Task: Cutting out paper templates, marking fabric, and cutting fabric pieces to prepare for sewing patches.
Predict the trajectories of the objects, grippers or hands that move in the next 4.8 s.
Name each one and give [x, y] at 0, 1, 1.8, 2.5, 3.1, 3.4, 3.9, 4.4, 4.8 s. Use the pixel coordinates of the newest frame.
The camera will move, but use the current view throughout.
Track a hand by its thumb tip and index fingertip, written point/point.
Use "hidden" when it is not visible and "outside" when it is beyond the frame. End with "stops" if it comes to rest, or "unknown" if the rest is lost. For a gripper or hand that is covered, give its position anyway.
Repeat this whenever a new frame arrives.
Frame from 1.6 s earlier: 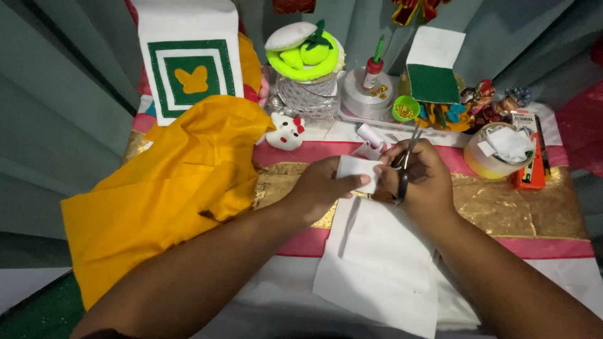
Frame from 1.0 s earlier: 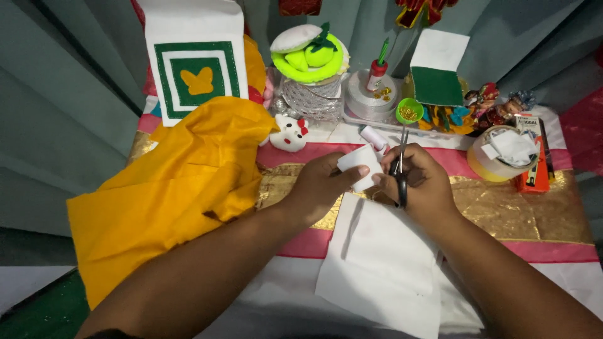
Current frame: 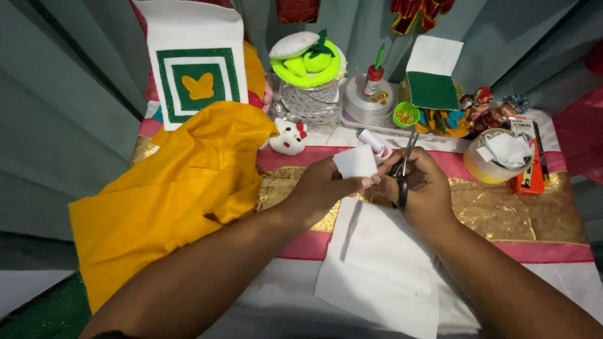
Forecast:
black-handled scissors: [403, 172] [373, 190] [370, 192] stops
small white felt piece / heart: [355, 163] [334, 149] [338, 154] stops
left hand: [371, 179]/[369, 173] [357, 159]/[355, 151] [360, 159]/[352, 162] [361, 167]/[352, 157] [362, 163]/[358, 165] [362, 164]/[360, 168] [361, 161]/[358, 164] [364, 158]/[355, 163] [361, 159]/[353, 165]
right hand: [375, 176]/[391, 162] [352, 202]/[360, 182] [344, 200]/[355, 187] stops

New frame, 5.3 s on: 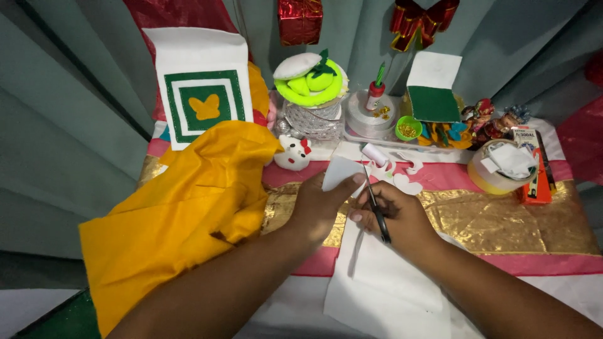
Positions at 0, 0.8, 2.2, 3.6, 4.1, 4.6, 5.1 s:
small white felt piece / heart: [343, 174] [342, 173] [340, 168] [349, 174] [350, 164] [352, 163] [351, 173]
left hand: [361, 174]/[358, 182] [362, 175]/[359, 183] [357, 171]/[352, 171] [334, 176]/[340, 176] [348, 177]/[347, 176] [355, 175]/[356, 173] [367, 187]/[366, 184]
right hand: [350, 216]/[358, 203] [349, 215]/[358, 203] [351, 218]/[361, 203] [367, 228]/[373, 212] [361, 217]/[364, 204] stops

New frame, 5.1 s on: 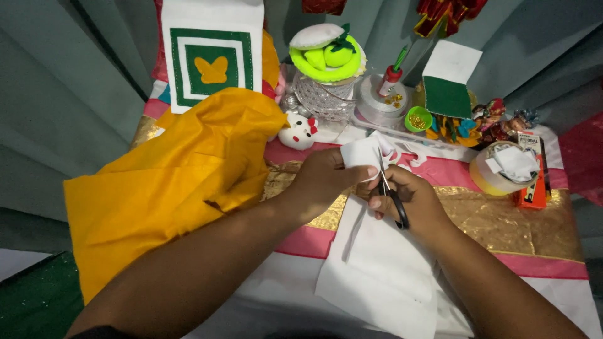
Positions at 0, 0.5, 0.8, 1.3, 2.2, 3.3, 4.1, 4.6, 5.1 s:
left hand: [376, 172]/[374, 169] [373, 160]/[370, 171] [373, 163]/[374, 167] [374, 171]/[371, 167] [372, 160]/[367, 162] [370, 166]/[368, 166] [357, 142]/[357, 142] stops
right hand: [367, 202]/[371, 189] [352, 202]/[365, 184] [353, 198]/[369, 182] [361, 200]/[367, 186] [360, 205]/[370, 186] [357, 201]/[368, 187] [365, 198]/[375, 186] [364, 203]/[373, 188] [364, 209]/[373, 194]

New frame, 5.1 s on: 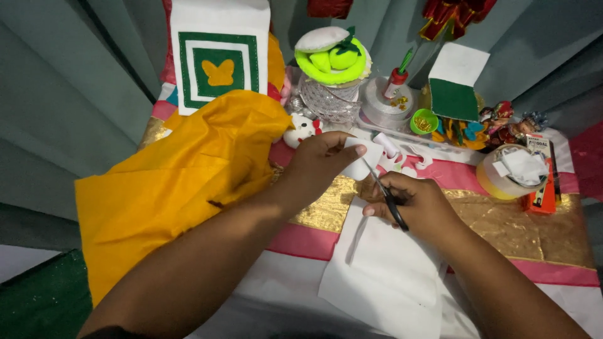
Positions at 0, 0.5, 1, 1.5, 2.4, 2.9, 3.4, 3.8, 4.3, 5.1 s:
black-handled scissors: [386, 195] [384, 201] [381, 206] [393, 188] [391, 195] stops
small white felt piece / heart: [363, 157] [362, 166] [360, 172] [377, 149] [375, 157] [375, 158] [373, 166] [369, 168] [368, 167] [370, 179]
left hand: [360, 148]/[362, 148] [359, 162]/[363, 157] [360, 168]/[360, 167] [367, 163]/[362, 173] [367, 169]/[369, 176] [359, 165]/[361, 175] [361, 168]/[363, 176] [359, 169]/[359, 177] [359, 162]/[364, 164] [364, 172]/[368, 176]
right hand: [368, 211]/[377, 196] [366, 219]/[372, 202] [363, 225]/[369, 206] [373, 203]/[381, 189] [369, 208]/[375, 192] [373, 209]/[380, 193] [374, 213]/[379, 197] [376, 216]/[381, 198] [377, 215]/[382, 196] [373, 215]/[385, 193]

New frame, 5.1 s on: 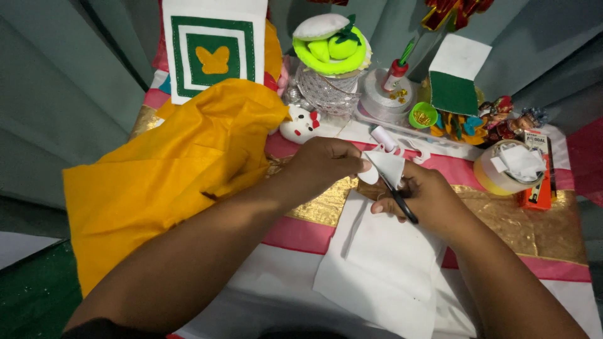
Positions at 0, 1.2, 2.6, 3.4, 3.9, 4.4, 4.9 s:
black-handled scissors: [392, 190] [395, 193] [364, 210] stops
small white felt piece / heart: [367, 171] [369, 178] [358, 151] [377, 158] [382, 161] [435, 163] [440, 173]
white felt offcut: [389, 168] [392, 174] [353, 205] stops
left hand: [361, 164]/[365, 169] [359, 166]/[367, 167] [354, 143]/[350, 135] [363, 153]/[359, 151] [367, 160]/[364, 158] [361, 172]/[368, 182] [356, 175]/[363, 185]
right hand: [369, 208]/[382, 186] [372, 215]/[386, 192] [373, 232]/[365, 171] [376, 186]/[371, 175] [397, 166]/[392, 161] [466, 161]/[452, 168] [500, 172]/[489, 185]

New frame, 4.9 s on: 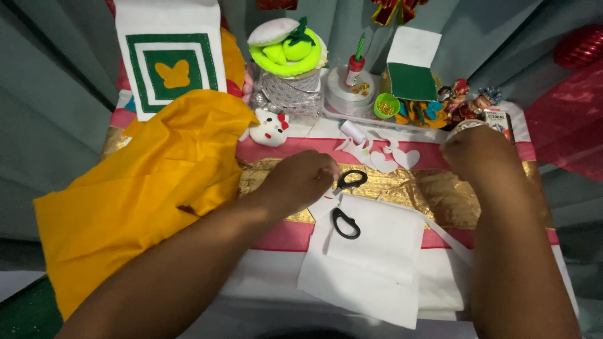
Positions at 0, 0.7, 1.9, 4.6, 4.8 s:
large white felt sheet: [363, 258] [363, 258] [362, 253] [171, 224] [171, 224]
yellow felt fabric: [144, 191] [144, 191] [144, 191] [79, 255] [168, 261]
left hand: [325, 171]/[334, 180] [320, 170]/[327, 167] [325, 198]/[334, 173] [75, 274]/[109, 243] [241, 288]/[244, 265]
right hand: [461, 153]/[454, 166] [388, 162]/[383, 157] [372, 236]/[369, 206] [387, 284]/[365, 271] outside/[301, 308]

